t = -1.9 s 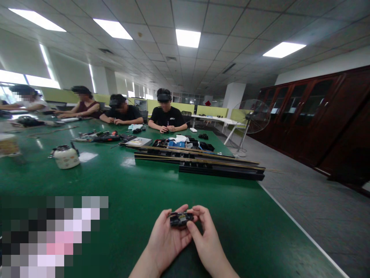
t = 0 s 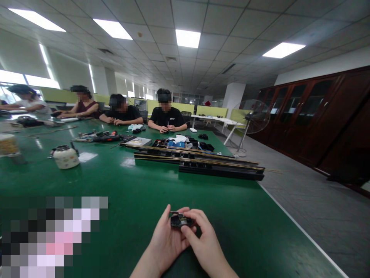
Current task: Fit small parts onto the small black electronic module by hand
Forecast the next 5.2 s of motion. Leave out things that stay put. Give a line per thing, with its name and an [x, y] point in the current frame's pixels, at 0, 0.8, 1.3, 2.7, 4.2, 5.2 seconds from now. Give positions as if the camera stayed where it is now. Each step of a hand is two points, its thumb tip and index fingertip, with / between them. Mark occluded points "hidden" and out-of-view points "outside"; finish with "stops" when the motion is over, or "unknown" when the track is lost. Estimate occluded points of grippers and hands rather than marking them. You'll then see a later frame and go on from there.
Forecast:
small silver and black part: [183, 221] [190, 217] [205, 206] [184, 221] [185, 216] [186, 219]
right hand: [185, 227]/[182, 217] [191, 219]/[187, 213] [206, 210]/[204, 202] [185, 227]/[181, 219] [191, 220]/[191, 210] [188, 224]/[185, 216]

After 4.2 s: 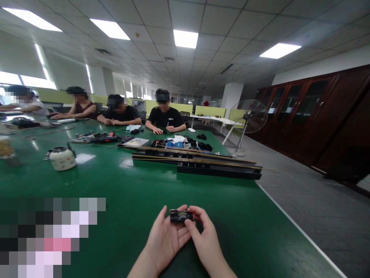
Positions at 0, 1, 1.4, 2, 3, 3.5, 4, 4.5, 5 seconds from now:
small silver and black part: [183, 215] [183, 218] [183, 218] [198, 207] [204, 206] [185, 216] [182, 221] stops
left hand: [172, 206]/[186, 206] [174, 208]/[183, 207] [174, 208]/[182, 208] [173, 208]/[181, 207] [174, 208]/[181, 212] stops
right hand: [188, 220]/[188, 209] [186, 224]/[182, 215] [187, 223]/[183, 215] [199, 212]/[198, 203] [204, 210]/[204, 200] [187, 221]/[185, 212] [185, 227]/[180, 218] stops

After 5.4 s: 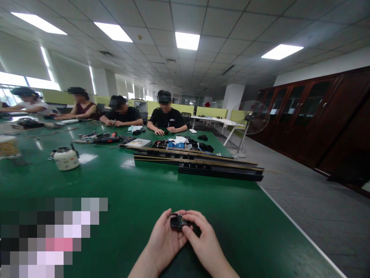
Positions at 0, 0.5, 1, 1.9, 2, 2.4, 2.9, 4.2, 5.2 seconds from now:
small silver and black part: [184, 222] [183, 222] [193, 213] [208, 206] [200, 210] [185, 219] [183, 224] [185, 222] [185, 228]
left hand: [175, 210]/[183, 212] [174, 210]/[182, 213] [175, 208]/[183, 211] [175, 207]/[182, 211] [175, 207]/[182, 210] [175, 208]/[183, 211] [177, 210]/[183, 215] [179, 209]/[185, 212] [186, 240]/[183, 218]
right hand: [186, 227]/[181, 220] [185, 228]/[181, 221] [195, 217]/[192, 207] [208, 210]/[209, 200] [200, 214]/[199, 205] [187, 225]/[183, 216] [186, 229]/[180, 220] [188, 229]/[184, 213] [189, 237]/[185, 224]

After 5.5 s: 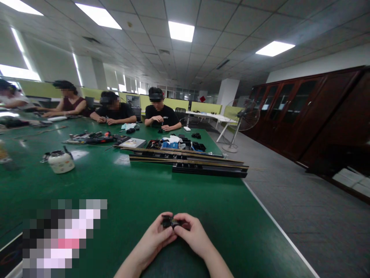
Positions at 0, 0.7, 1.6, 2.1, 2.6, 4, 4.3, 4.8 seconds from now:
small silver and black part: [175, 223] [177, 222] [197, 208] [201, 206] [190, 215] [178, 220] stops
right hand: [175, 228]/[172, 220] [179, 228]/[175, 218] [196, 211]/[195, 203] [202, 209]/[200, 201] [192, 219]/[189, 211] [180, 226]/[182, 213] [179, 226]/[180, 216] [181, 224]/[182, 215]

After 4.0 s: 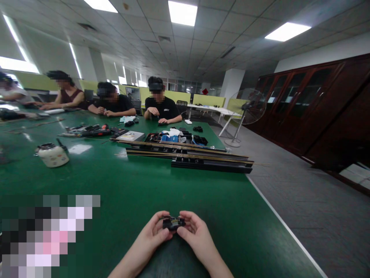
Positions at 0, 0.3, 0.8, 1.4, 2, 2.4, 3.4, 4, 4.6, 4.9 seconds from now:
small silver and black part: [175, 222] [174, 224] [174, 222] [174, 221] [175, 225] [175, 225] [194, 211] [198, 208] [197, 211] [184, 222]
right hand: [177, 230]/[179, 214] [176, 230]/[178, 217] [177, 227]/[180, 216] [178, 226]/[179, 217] [176, 231]/[174, 223] [176, 230]/[174, 223] [194, 213]/[192, 205] [198, 211]/[197, 201] [198, 213]/[195, 204] [185, 226]/[183, 219]

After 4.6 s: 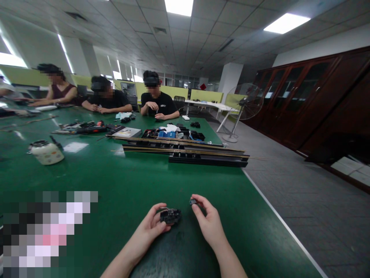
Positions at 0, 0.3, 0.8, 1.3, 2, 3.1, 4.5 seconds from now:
small silver and black part: [193, 202] [180, 213] [172, 218] [172, 217] [173, 216] [172, 217] [172, 220]
left hand: [167, 220]/[166, 205] [167, 220]/[167, 206] [167, 222]/[167, 208] [167, 220]/[166, 206] [168, 221]/[166, 206] [162, 222]/[166, 210] [163, 225]/[166, 215]
right hand: [194, 204]/[191, 196] [181, 217]/[179, 211] [173, 225]/[168, 217] [177, 225]/[176, 206] [177, 220]/[177, 208] [178, 226]/[176, 208] [174, 229]/[173, 215]

